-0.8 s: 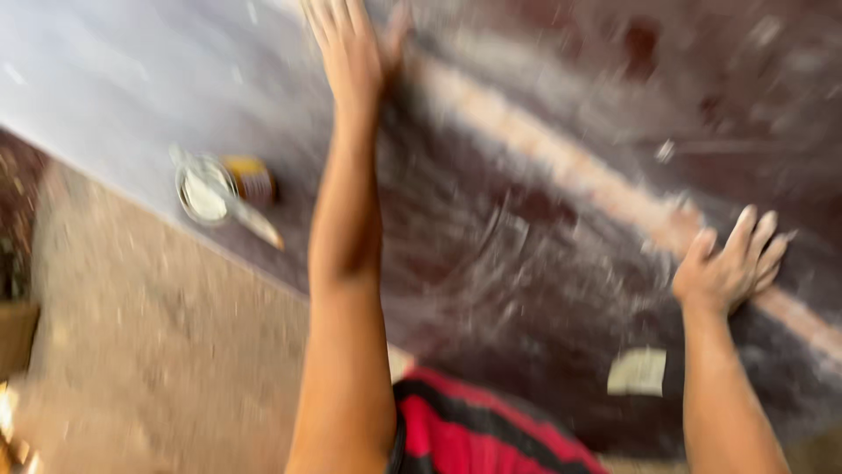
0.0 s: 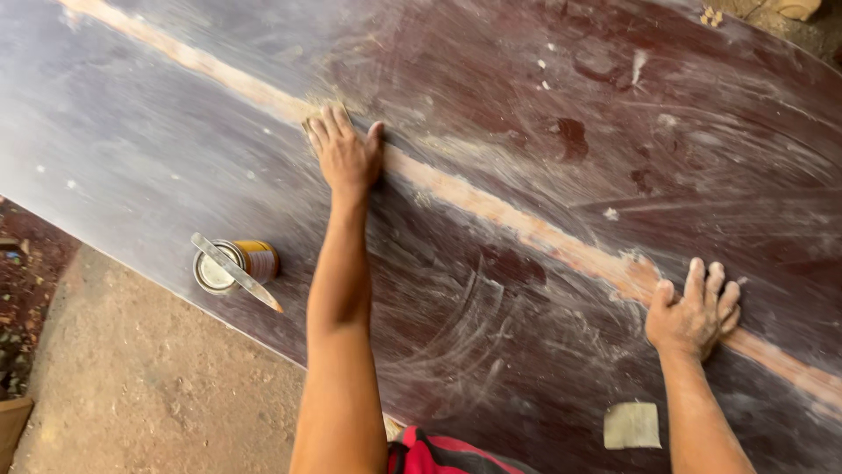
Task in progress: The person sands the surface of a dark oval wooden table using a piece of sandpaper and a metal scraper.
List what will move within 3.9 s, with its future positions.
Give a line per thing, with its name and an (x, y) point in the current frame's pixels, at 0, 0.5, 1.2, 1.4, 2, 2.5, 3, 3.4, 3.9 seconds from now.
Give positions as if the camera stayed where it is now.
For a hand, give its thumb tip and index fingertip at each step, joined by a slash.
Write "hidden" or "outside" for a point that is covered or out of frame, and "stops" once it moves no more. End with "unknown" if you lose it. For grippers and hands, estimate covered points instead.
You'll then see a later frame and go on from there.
dusty folded sandpaper: (326, 118) (320, 113) (389, 146) (408, 155) (465, 181) (483, 200) (534, 342) (534, 295) (500, 213)
left hand: (397, 136)/(349, 112) (398, 128)/(339, 104) (466, 210)/(426, 194) (449, 190)/(414, 197) (496, 218)/(453, 167) (489, 229)/(493, 199) (517, 336)/(519, 331) (465, 263)/(461, 242) (398, 173)/(364, 147)
right hand: (665, 286)/(696, 266) (664, 284)/(692, 266) (668, 287)/(699, 260) (672, 289)/(703, 267) (663, 284)/(696, 262) (665, 281)/(698, 257) (582, 335)/(592, 294) (559, 322)/(565, 297) (450, 242)/(486, 208)

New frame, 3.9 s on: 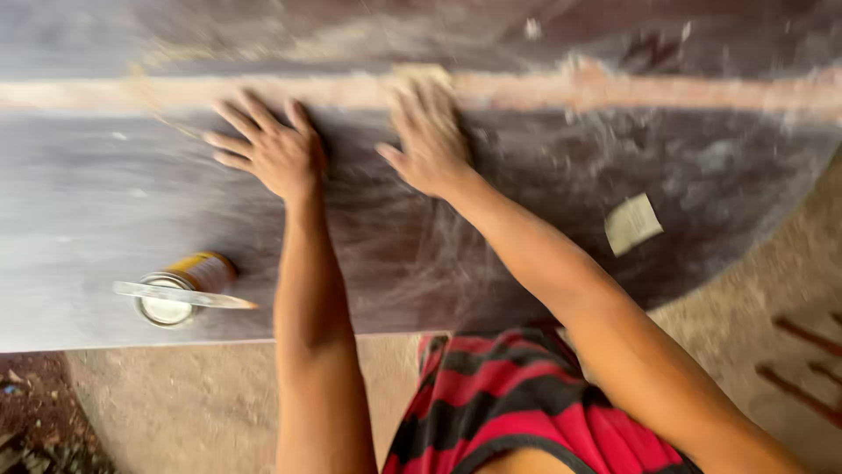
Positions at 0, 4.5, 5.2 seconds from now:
dusty folded sandpaper: (421, 83) (752, 113) (788, 135)
right hand: (388, 144)/(404, 86) (680, 119)/(744, 94) (739, 121)/(788, 118)

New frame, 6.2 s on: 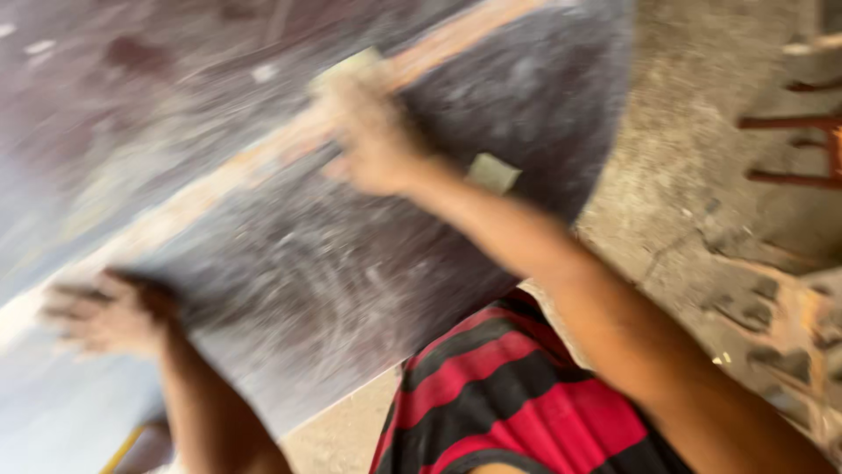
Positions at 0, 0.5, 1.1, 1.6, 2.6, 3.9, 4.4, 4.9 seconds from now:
dusty folded sandpaper: (353, 76) (206, 182) (551, 78) (660, 238) (603, 226) (740, 195) (733, 72) outside
left hand: (98, 270)/(43, 291) (90, 292)/(33, 312) (115, 276)/(63, 286) (271, 284)/(217, 279) (530, 327)/(506, 299) (752, 203)/(722, 202) (576, 86)/(546, 66) (462, 60)/(412, 59)
right hand: (338, 163)/(352, 88) (236, 232)/(212, 164) (574, 78)/(570, 83) (685, 231)/(669, 227) (634, 205)/(619, 206) (744, 197)/(735, 178) (770, 38)/(729, 44) outside

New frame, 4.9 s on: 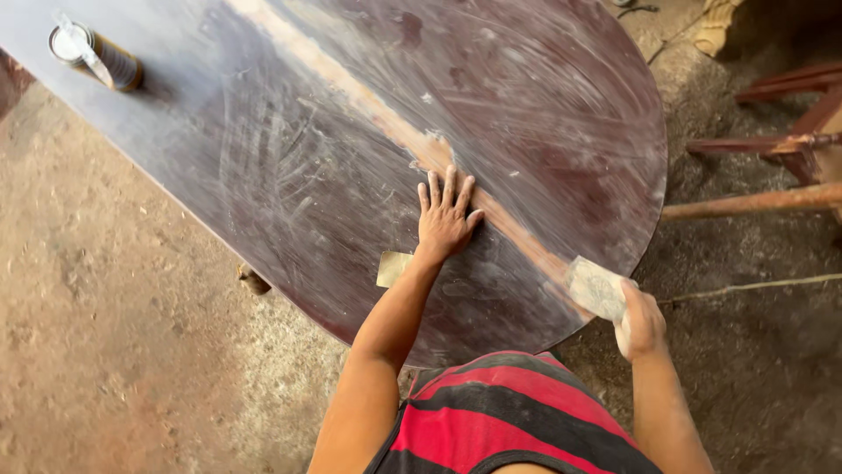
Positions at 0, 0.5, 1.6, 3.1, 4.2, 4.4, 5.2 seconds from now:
dusty folded sandpaper: (597, 290) (622, 112) outside hidden outside outside outside
left hand: (483, 210)/(470, 175) (491, 188)/(465, 164) (450, 71)/(410, 76) (433, 65)/(394, 73) (435, 53)/(395, 65) stops
right hand: (633, 286)/(613, 278) (647, 97)/(626, 105) outside outside outside outside outside

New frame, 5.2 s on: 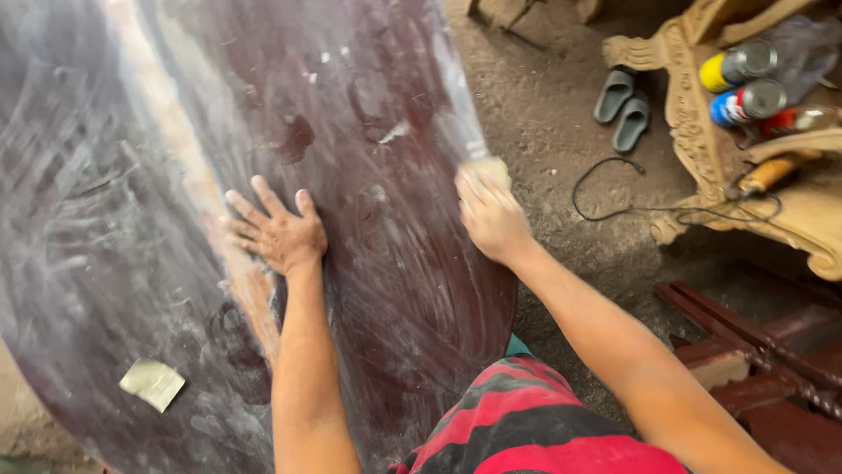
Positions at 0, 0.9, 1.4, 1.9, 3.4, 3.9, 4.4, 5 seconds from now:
dusty folded sandpaper: (483, 178) (496, 175) hidden hidden (472, 135) (465, 142) (489, 269) (524, 212)
left hand: (301, 196)/(252, 182) (304, 195)/(257, 180) (304, 199)/(256, 184) (307, 196)/(258, 181) (304, 194)/(253, 179) (306, 192)/(258, 177) (386, 235)/(345, 208) (526, 224)/(508, 205)
right hand: (460, 203)/(457, 178) (480, 202)/(476, 180) unknown

